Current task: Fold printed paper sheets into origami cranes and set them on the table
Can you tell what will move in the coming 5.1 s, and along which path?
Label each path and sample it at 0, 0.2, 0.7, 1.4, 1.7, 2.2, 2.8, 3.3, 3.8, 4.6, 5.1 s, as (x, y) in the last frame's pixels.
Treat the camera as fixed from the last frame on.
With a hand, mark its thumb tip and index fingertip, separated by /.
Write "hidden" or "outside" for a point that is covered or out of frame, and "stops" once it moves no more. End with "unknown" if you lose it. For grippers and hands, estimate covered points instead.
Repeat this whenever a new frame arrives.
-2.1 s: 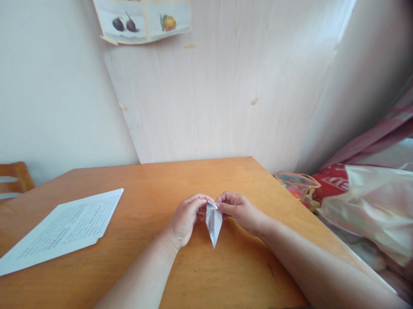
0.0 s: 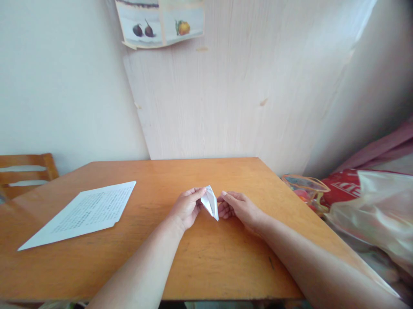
folded paper origami crane: (210, 203) (206, 199) (211, 194) (212, 190) (213, 189) (208, 188) (214, 187) (212, 188) (214, 188) (212, 200) (216, 193)
left hand: (208, 189)/(207, 192) (202, 187)/(201, 190) (205, 187)/(203, 190) (207, 191)/(206, 187) (207, 190)/(206, 187) (207, 191)/(208, 187) (210, 187)/(216, 189) (208, 185)/(213, 189) (208, 188)/(214, 188) (211, 191)/(210, 185) (210, 184)/(218, 185)
right hand: (222, 191)/(218, 204) (220, 194)/(219, 204) (207, 213)/(211, 209) (220, 195)/(220, 188) (223, 193)/(222, 191) (219, 199)/(216, 199) (223, 194)/(220, 193) (218, 200)/(216, 197) (221, 198)/(221, 195) (217, 202)/(219, 197) (222, 195)/(221, 198)

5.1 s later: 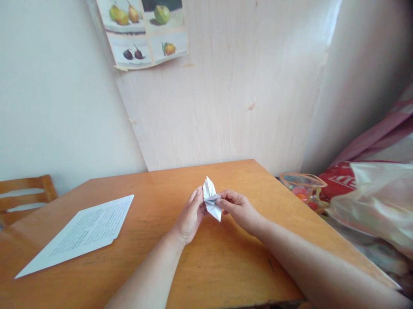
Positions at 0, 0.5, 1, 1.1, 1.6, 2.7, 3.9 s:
left hand: (204, 191)/(213, 191) (217, 212)/(210, 188) (217, 206)/(209, 188) (217, 205)/(209, 188) (217, 203)/(217, 197) (210, 198)/(217, 197) (213, 201)/(212, 201)
right hand: (217, 201)/(217, 204) (217, 199)/(220, 203) (217, 207)/(216, 206) (217, 208)/(215, 205) (221, 195)/(223, 196) (221, 194)/(223, 198) (225, 199)/(224, 195)

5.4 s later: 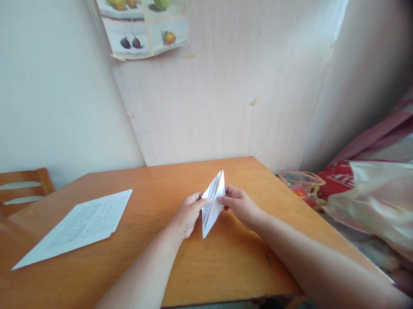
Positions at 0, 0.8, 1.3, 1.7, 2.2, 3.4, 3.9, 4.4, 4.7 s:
folded paper origami crane: (213, 203) (213, 201) (215, 201) (213, 200) (212, 195) (212, 192) (211, 191) (209, 195) (208, 196)
left hand: (212, 199)/(213, 199) (204, 190)/(213, 195) (212, 196)/(214, 198) (208, 196)/(208, 199) (209, 195)/(209, 198) (210, 198)/(208, 196) (210, 197)/(208, 195) (207, 194)/(203, 193) (207, 196)/(203, 194)
right hand: (218, 199)/(220, 197) (219, 196)/(221, 185) (219, 195)/(221, 184) (218, 195)/(224, 196) (214, 198)/(216, 205) (219, 191)/(227, 200) (219, 191)/(226, 201) (218, 191)/(222, 201) (218, 191)/(224, 199)

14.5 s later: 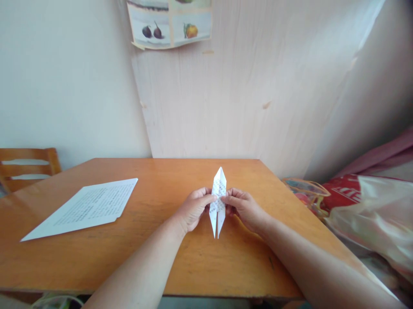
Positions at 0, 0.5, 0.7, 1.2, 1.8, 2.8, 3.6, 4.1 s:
folded paper origami crane: (218, 201) (218, 201) (218, 200) (218, 202) (217, 207) (218, 184) (219, 185) (219, 188)
right hand: (222, 198)/(226, 202) (222, 199)/(225, 200) (223, 198)/(225, 199) (223, 197)/(224, 197) (224, 197)/(224, 198) (228, 193)/(227, 191) (223, 194)/(224, 196) (221, 195)/(223, 197)

